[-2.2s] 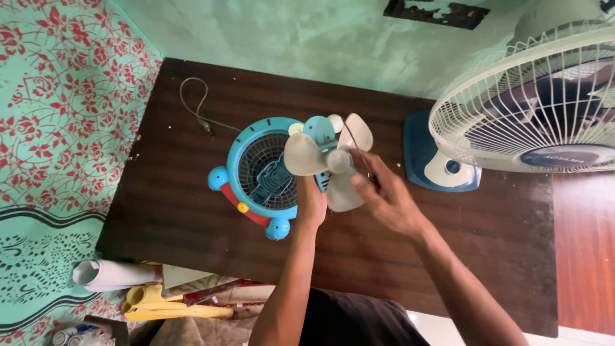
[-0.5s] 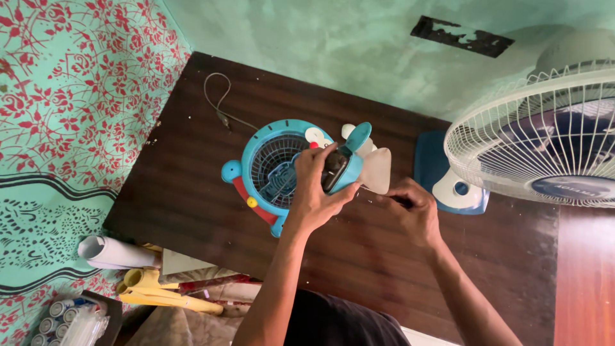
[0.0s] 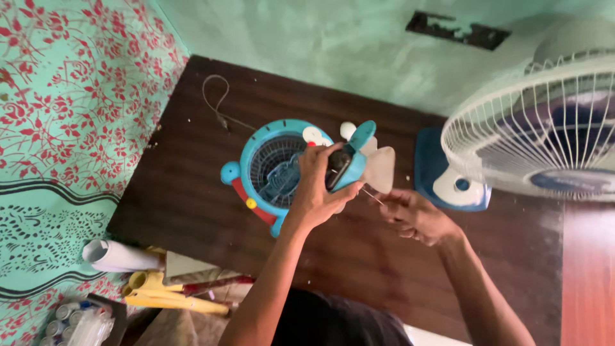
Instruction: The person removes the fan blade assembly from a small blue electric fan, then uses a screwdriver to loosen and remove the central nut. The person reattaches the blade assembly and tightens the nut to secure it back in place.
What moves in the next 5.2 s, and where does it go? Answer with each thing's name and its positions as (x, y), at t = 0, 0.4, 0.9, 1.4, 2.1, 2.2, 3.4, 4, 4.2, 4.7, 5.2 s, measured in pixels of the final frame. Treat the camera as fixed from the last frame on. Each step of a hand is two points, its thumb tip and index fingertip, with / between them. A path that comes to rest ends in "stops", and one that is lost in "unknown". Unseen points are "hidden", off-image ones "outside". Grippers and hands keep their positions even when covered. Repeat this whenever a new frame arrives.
blue fan motor unit with white blades: (352, 166) (326, 135) (328, 132) (352, 150) (370, 168) (371, 172) (361, 186) (358, 177) (352, 181) (328, 192) (258, 158)
thin screwdriver with dark handle: (382, 204) (363, 160) (363, 157) (373, 181) (427, 152) (429, 157) (428, 171) (425, 168) (449, 174) (315, 108) (234, 69)
left hand: (360, 184)/(341, 141) (335, 150)/(312, 116) (335, 149)/(315, 114) (357, 171)/(323, 109) (377, 192)/(363, 131) (378, 202)/(368, 138) (344, 168)/(336, 148) (367, 203)/(345, 161) (358, 205)/(338, 161) (330, 212)/(314, 175) (269, 175)/(243, 152)
right hand: (385, 201)/(378, 204) (372, 172)/(366, 160) (373, 172)/(373, 162) (378, 186)/(371, 193) (390, 165)/(392, 157) (389, 169)/(389, 157) (390, 179)/(387, 167) (398, 178)/(387, 172) (427, 169)/(412, 172) (388, 137)/(379, 136) (312, 120)/(307, 114)

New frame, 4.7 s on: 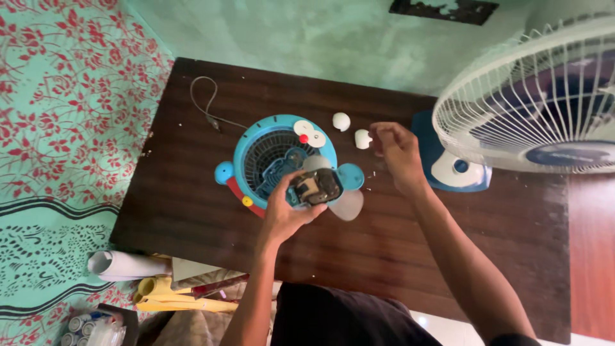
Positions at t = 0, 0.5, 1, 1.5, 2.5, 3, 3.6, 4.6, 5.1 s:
blue fan motor unit with white blades: (321, 186) (249, 158) (227, 143) (217, 128) (322, 159) (331, 161) (333, 159) (340, 155) (345, 165)
thin screwdriver with dark handle: (299, 103) (217, 69) (226, 66) (225, 50) (334, 116) (362, 122) (379, 145) (408, 137) (373, 124)
left hand: (324, 206)/(306, 170) (261, 173)/(233, 152) (237, 155)/(213, 139) (229, 142)/(203, 124) (335, 190)/(311, 143) (340, 187)/(317, 139) (343, 184)/(321, 138) (346, 179)/(323, 138) (354, 192)/(339, 148)
right hand: (378, 127)/(369, 126) (303, 114)/(297, 109) (260, 90)/(255, 85) (267, 85)/(263, 68) (336, 144)/(336, 127) (348, 149)/(352, 127) (354, 170)/(354, 151) (372, 162)/(375, 149) (367, 140)/(365, 129)

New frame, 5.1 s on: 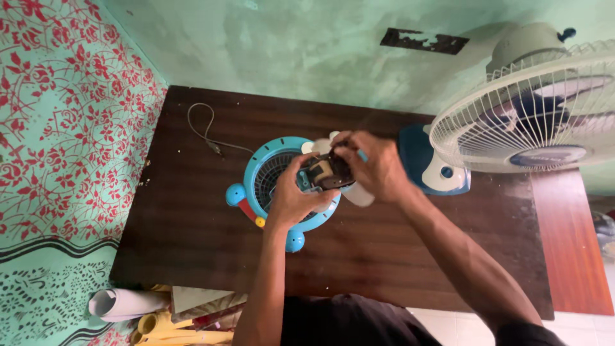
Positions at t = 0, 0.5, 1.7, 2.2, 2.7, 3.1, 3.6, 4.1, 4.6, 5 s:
blue fan motor unit with white blades: (327, 172) (330, 179) (322, 173) (335, 174) (367, 200) (383, 221) (384, 216) (356, 214) (347, 211) (338, 195)
thin screwdriver with dark handle: (354, 137) (370, 124) (376, 169) (417, 167) (419, 192) (434, 226) (439, 222) (434, 186) (368, 153) (391, 132)
left hand: (337, 195)/(319, 158) (335, 197)/(318, 158) (335, 194)/(311, 155) (339, 200)/(321, 162) (377, 222)/(355, 185) (375, 242)/(371, 203) (383, 244)/(382, 194) (348, 208)/(356, 198) (321, 190)/(353, 210) (309, 176)/(346, 192)
right hand: (344, 149)/(341, 140) (340, 149)/(338, 140) (343, 181)/(340, 172) (419, 160)/(406, 167) (397, 194)/(405, 201) (411, 217)/(424, 227) (408, 214)/(423, 227) (420, 191)/(407, 199) (357, 183)/(353, 172) (363, 153)/(360, 147)

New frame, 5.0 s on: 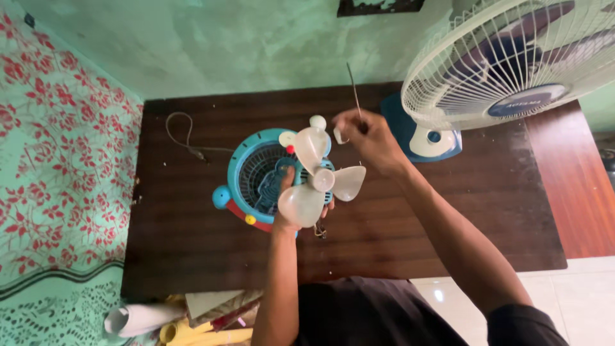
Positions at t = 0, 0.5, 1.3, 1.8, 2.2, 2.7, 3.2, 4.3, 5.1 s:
blue fan motor unit with white blades: (319, 180) (307, 155) (305, 150) (303, 158) (292, 150) (290, 159) (310, 157) (364, 195) (355, 199)
thin screwdriver with dark handle: (358, 109) (377, 117) (357, 156) (341, 185) (350, 170) (359, 151) (368, 134) (390, 219) (385, 215)
left hand: (287, 166)/(327, 175) (292, 155)/(295, 142) (299, 159)/(290, 139) (277, 162)/(289, 142) (274, 169)/(283, 154) (253, 168)/(292, 149) (278, 160)/(310, 148) (345, 191)/(348, 186) (349, 170)/(341, 168)
right hand: (334, 134)/(331, 129) (351, 124)/(361, 144) (330, 183)/(299, 160) (338, 179)/(309, 163) (340, 187)/(313, 160) (330, 143)/(341, 120) (343, 143)/(343, 145) (377, 192)/(371, 194) (368, 192)/(357, 183)

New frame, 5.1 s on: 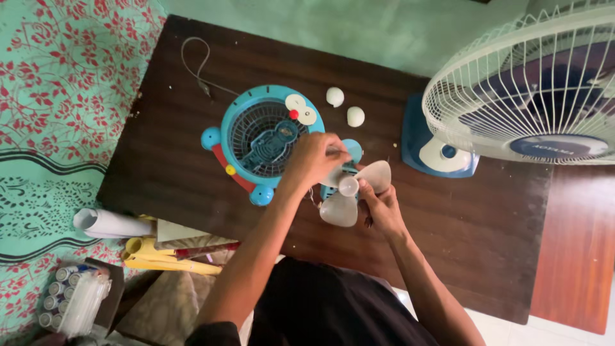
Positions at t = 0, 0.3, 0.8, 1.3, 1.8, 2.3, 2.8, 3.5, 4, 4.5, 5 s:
blue fan motor unit with white blades: (347, 185) (348, 184) (348, 176) (356, 155) (359, 150) (355, 151) (355, 148) (346, 154) (336, 147) (356, 145) (364, 143)
thin screwdriver with dark handle: (372, 210) (373, 211) (374, 205) (372, 196) (367, 196) (361, 196) (361, 196) (376, 188) (394, 164) (385, 202) (382, 200)
left hand: (349, 153)/(343, 148) (284, 101)/(311, 121) (329, 161)/(323, 154) (316, 154)/(309, 159) (326, 163)/(324, 163) (324, 171)/(326, 173) (337, 164)/(310, 136) (335, 157)/(332, 130) (313, 151)/(314, 124) (359, 175)/(336, 132) (344, 166)/(330, 149)
right hand: (362, 181)/(355, 170) (361, 180)/(355, 170) (364, 172)/(356, 178) (372, 157)/(364, 166) (377, 153)/(368, 159) (371, 154)/(361, 160) (370, 151)/(360, 155) (361, 148)/(353, 154) (373, 150)/(370, 158) (367, 174)/(364, 147) (369, 167)/(369, 152)

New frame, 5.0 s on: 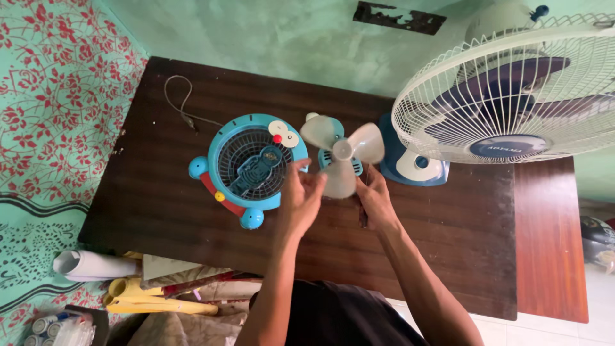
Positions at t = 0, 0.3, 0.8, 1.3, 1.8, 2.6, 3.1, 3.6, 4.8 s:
blue fan motor unit with white blades: (341, 153) (335, 163) (333, 166) (343, 155) (330, 153) (331, 154) (313, 175) (314, 173) (322, 198)
thin screwdriver with dark handle: (363, 205) (360, 212) (359, 217) (358, 208) (350, 208) (358, 207) (366, 210) (372, 199) (327, 144)
left hand: (324, 176)/(310, 162) (315, 174)/(312, 174) (310, 171)/(306, 186) (273, 158)/(281, 169) (326, 190)/(319, 162) (292, 170)/(282, 148) (318, 171)/(296, 143) (318, 169)/(301, 150) (329, 203)/(314, 159)
right hand: (348, 175)/(347, 161) (340, 182)/(339, 183) (339, 184)/(340, 188) (344, 173)/(343, 172) (335, 172)/(336, 175) (338, 173)/(336, 173) (333, 184)/(336, 171) (354, 162)/(354, 165) (314, 156)/(318, 164)

